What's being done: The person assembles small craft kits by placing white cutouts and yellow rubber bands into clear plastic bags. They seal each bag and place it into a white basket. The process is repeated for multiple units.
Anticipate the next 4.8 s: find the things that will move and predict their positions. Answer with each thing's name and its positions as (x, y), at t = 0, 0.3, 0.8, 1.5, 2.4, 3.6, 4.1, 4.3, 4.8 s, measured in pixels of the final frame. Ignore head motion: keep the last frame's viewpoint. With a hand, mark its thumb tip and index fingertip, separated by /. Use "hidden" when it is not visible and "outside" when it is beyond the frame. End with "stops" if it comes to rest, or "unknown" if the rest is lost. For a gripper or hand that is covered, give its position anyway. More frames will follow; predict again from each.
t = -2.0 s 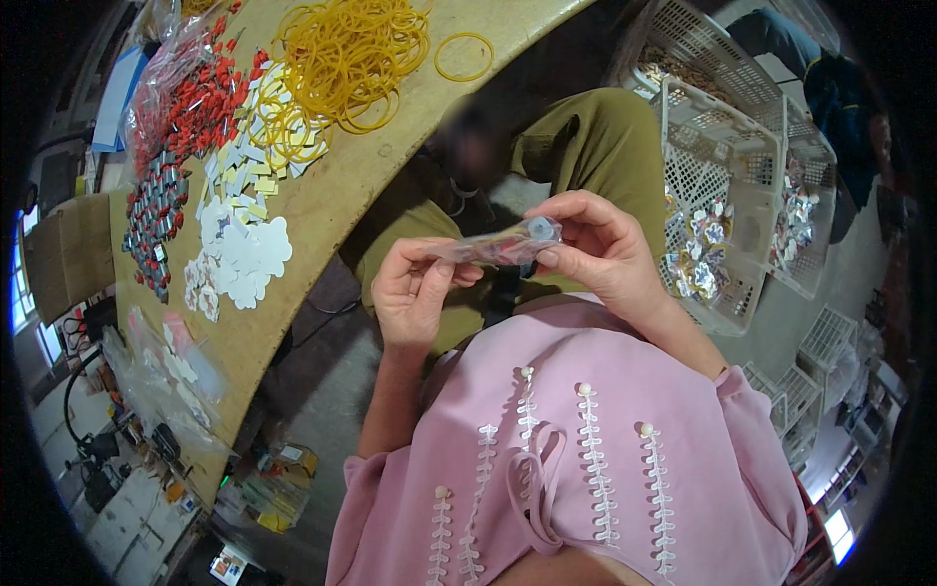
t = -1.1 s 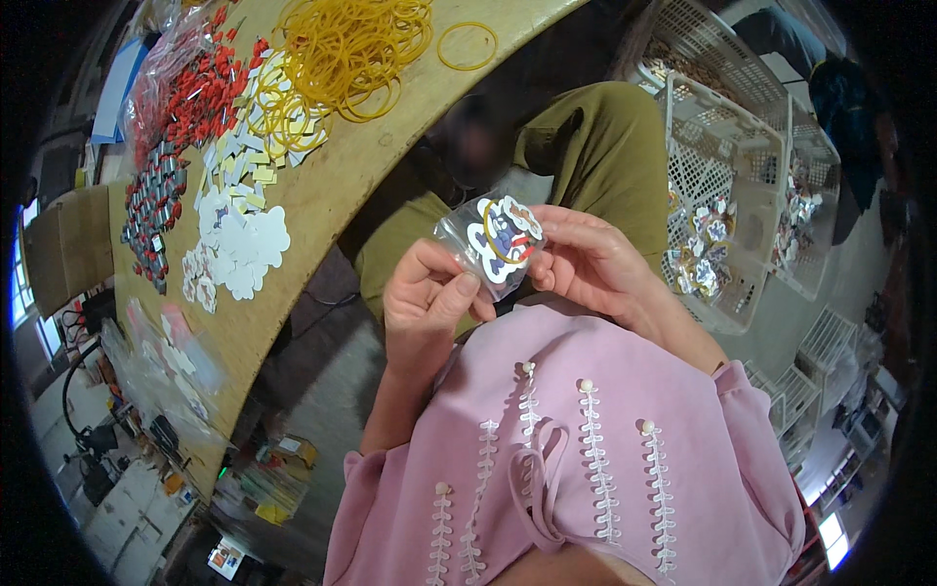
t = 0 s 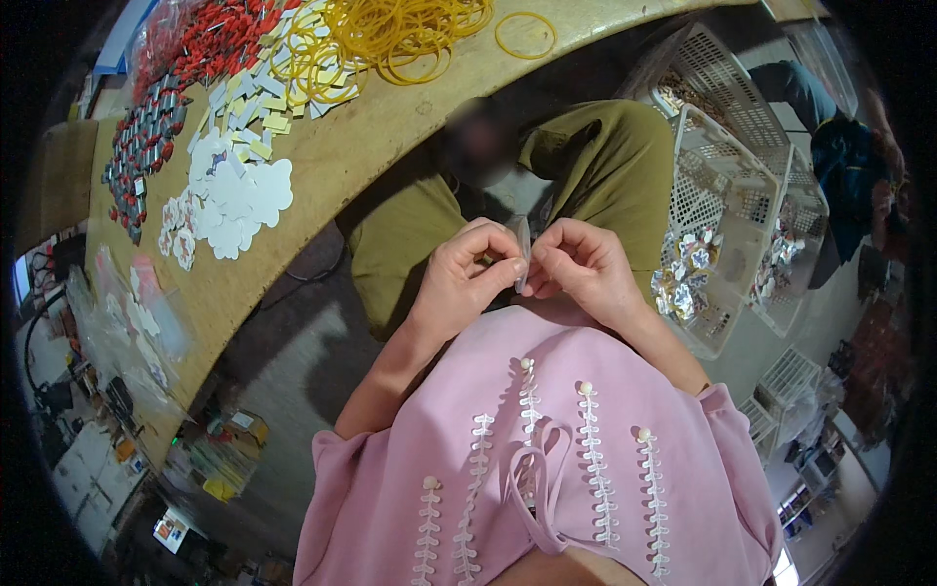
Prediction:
clear zip bag of craft parts: (521, 252) (528, 246) (531, 241) (514, 233) (511, 228) (490, 242) (491, 245) (491, 231) (502, 239)
small yellow adhesive strip: hidden hidden hidden hidden (242, 137) hidden (497, 244) (494, 231) (490, 232)
left hand: (521, 267)/(518, 263) (526, 265)/(521, 263) (505, 239)/(499, 234) (463, 228)/(456, 217) (247, 138)/(240, 138) (481, 270)/(470, 231) (451, 228)/(462, 231) (466, 222)/(464, 218) (465, 215)/(461, 218)
right hand: (537, 248)/(538, 260) (540, 245)/(539, 257) (550, 251)/(545, 260) (550, 266)/(541, 253) (543, 273)/(529, 260) (527, 263)/(521, 248) (522, 206)/(517, 203) (515, 199)/(506, 199) (510, 189)/(508, 192)

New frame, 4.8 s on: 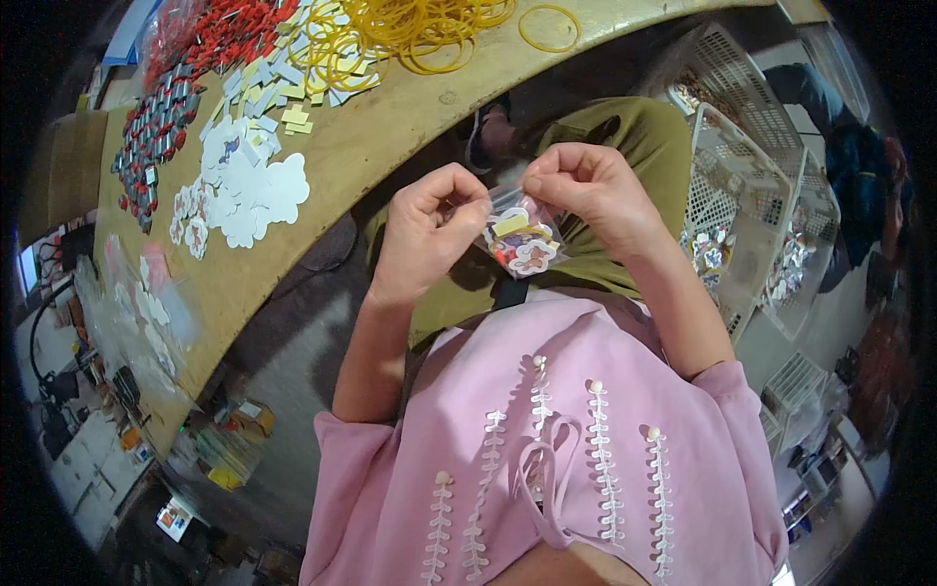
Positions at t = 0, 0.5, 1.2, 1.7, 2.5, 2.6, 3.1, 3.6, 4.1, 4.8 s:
clear zip bag of craft parts: (521, 233) (513, 210) (490, 259) (501, 289) (522, 232) (521, 235) (503, 288) (578, 278) hidden hidden
small yellow adhesive strip: (509, 226) (511, 201) hidden hidden (511, 232) (509, 234) (493, 299) hidden hidden hidden
left hand: (485, 208)/(481, 210) (531, 239)/(533, 210) (508, 260)/(497, 252) (533, 283)/(514, 267) (488, 241)/(494, 247) (483, 239)/(494, 249) (485, 274)/(485, 275) (527, 271)/(527, 274) (571, 232)/(572, 237) (580, 226)/(582, 226)
right hand: (531, 183)/(528, 186) (538, 151)/(527, 162) (553, 271)/(548, 222) (564, 274)/(548, 241) (546, 271)/(531, 265) (548, 271)/(533, 267) (531, 292)/(522, 270) (617, 257)/(608, 253) (710, 259)/(710, 259) (675, 250)/(675, 252)

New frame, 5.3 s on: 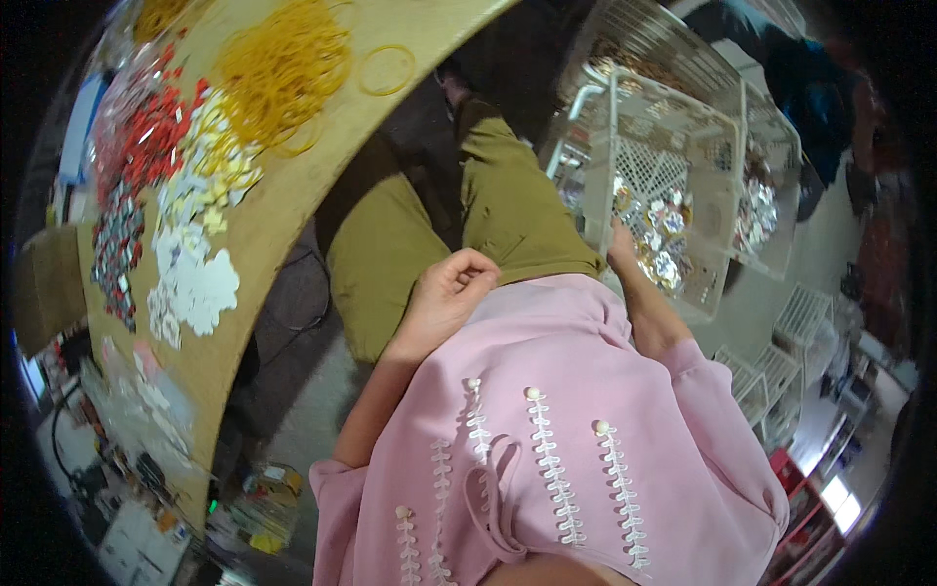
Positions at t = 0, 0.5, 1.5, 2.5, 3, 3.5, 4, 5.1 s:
clear zip bag of craft parts: hidden (564, 208) (468, 226) (448, 215) (432, 215) (441, 228) (442, 225) (418, 217)
left hand: (492, 274)/(494, 274) (523, 240)/(520, 196) (451, 224)/(438, 204) (440, 245)/(440, 237) (413, 249)/(422, 243) (421, 250)/(417, 225) (423, 247)/(417, 231) (381, 238)/(376, 227)
right hand: (593, 234)/(608, 224) (579, 201)/(562, 216) (483, 213)/(489, 225) (465, 219)/(477, 229) (461, 208)/(442, 207) (455, 232)/(448, 216) (449, 235)/(444, 218) (437, 206)/(426, 189)

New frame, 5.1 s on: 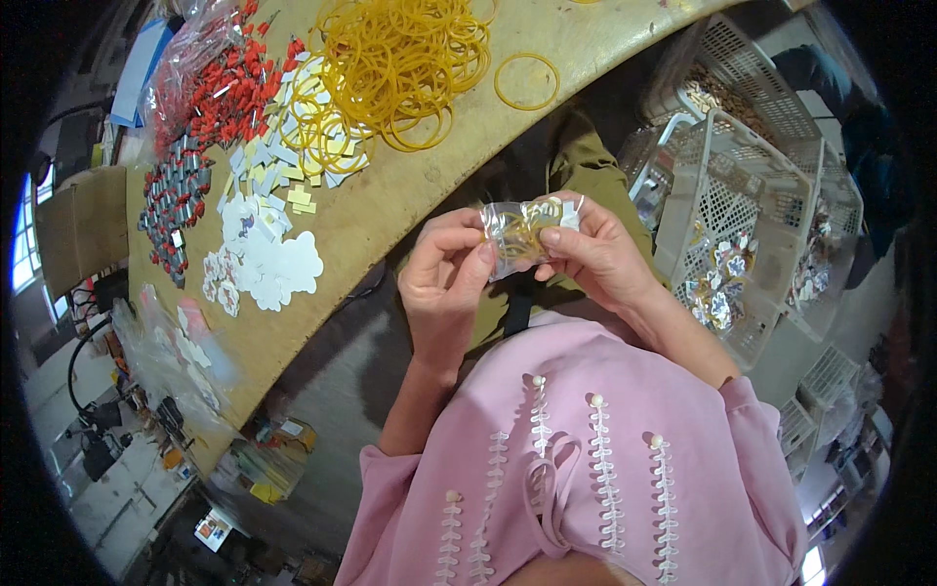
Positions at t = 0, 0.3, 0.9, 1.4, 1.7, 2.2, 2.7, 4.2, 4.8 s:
clear zip bag of craft parts: (527, 234) (513, 213) (491, 214) (502, 204) (497, 208) (504, 208) (505, 201) (472, 219) (512, 263)
yellow rubber band: (507, 234) (486, 216) (448, 211) hidden hidden hidden hidden hidden hidden
yellow rubber band: hidden hidden hidden (499, 207) (487, 209) (490, 204) (434, 218) hidden hidden
left hand: (486, 248)/(483, 237) (463, 227)/(453, 216) (420, 211)/(410, 197) (318, 167)/(307, 154) (460, 234)/(444, 201) (457, 237)/(445, 205) (382, 197)/(384, 181) (399, 216)/(417, 207) (481, 260)/(481, 254)
right hand: (548, 228)/(536, 205) (536, 207)/(518, 181) (515, 203)/(475, 175) (509, 199)/(486, 167) (507, 209)/(483, 172) (503, 212)/(483, 177) (514, 199)/(494, 166) (538, 215)/(517, 227) (533, 232)/(524, 227)

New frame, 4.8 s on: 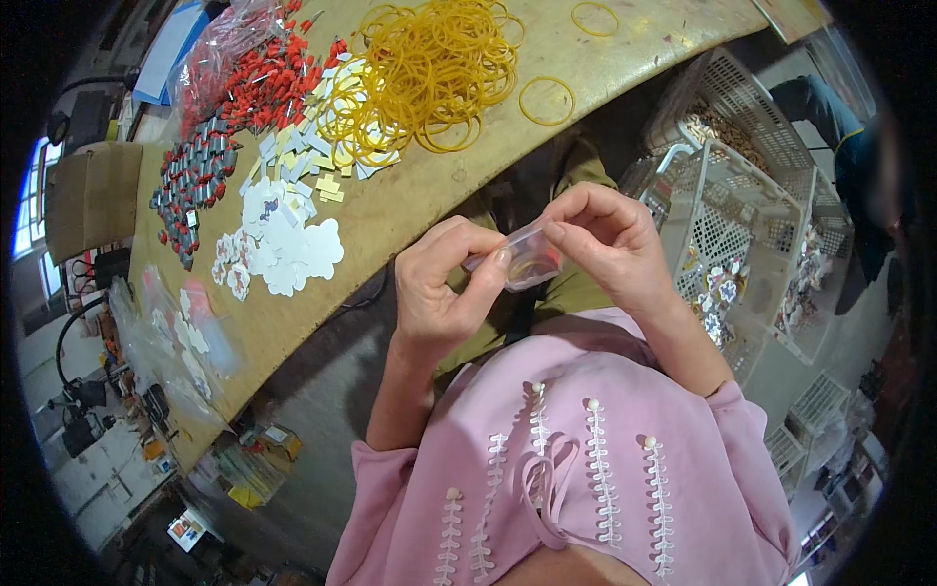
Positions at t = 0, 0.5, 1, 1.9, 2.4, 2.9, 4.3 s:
clear zip bag of craft parts: hidden hidden hidden hidden (599, 270) (565, 256) (553, 237)
left hand: (499, 254)/(500, 249) (522, 256)/(515, 257) (555, 258)/(554, 258) (548, 267)/(547, 269) (573, 225)/(601, 227) (534, 239)/(551, 232) (555, 267)/(556, 247)
right hand: (549, 230)/(541, 226) (555, 251)/(553, 245) (822, 283)/(825, 272) (682, 265)/(685, 273) (619, 261)/(608, 241) (594, 257)/(588, 249) (604, 253)/(595, 267)

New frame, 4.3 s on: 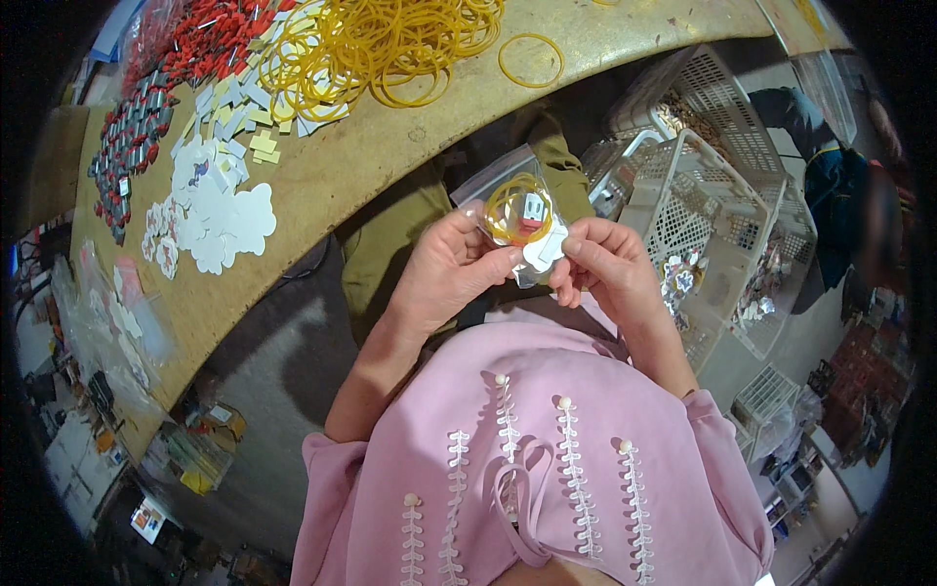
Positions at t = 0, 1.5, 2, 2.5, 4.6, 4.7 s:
clear zip bag of craft parts: (515, 215) (517, 224) (523, 226) (525, 235) (502, 256) (499, 257)
left hand: (516, 249)/(518, 226) (524, 244)/(541, 241) (535, 244)/(557, 257) (537, 257)/(554, 270) (502, 250)/(501, 242) (499, 249)/(500, 241)
right hand: (572, 237)/(561, 251) (558, 232)/(547, 248) (557, 237)/(535, 257) (557, 242)/(533, 255) (532, 263)/(537, 256) (531, 264)/(536, 260)

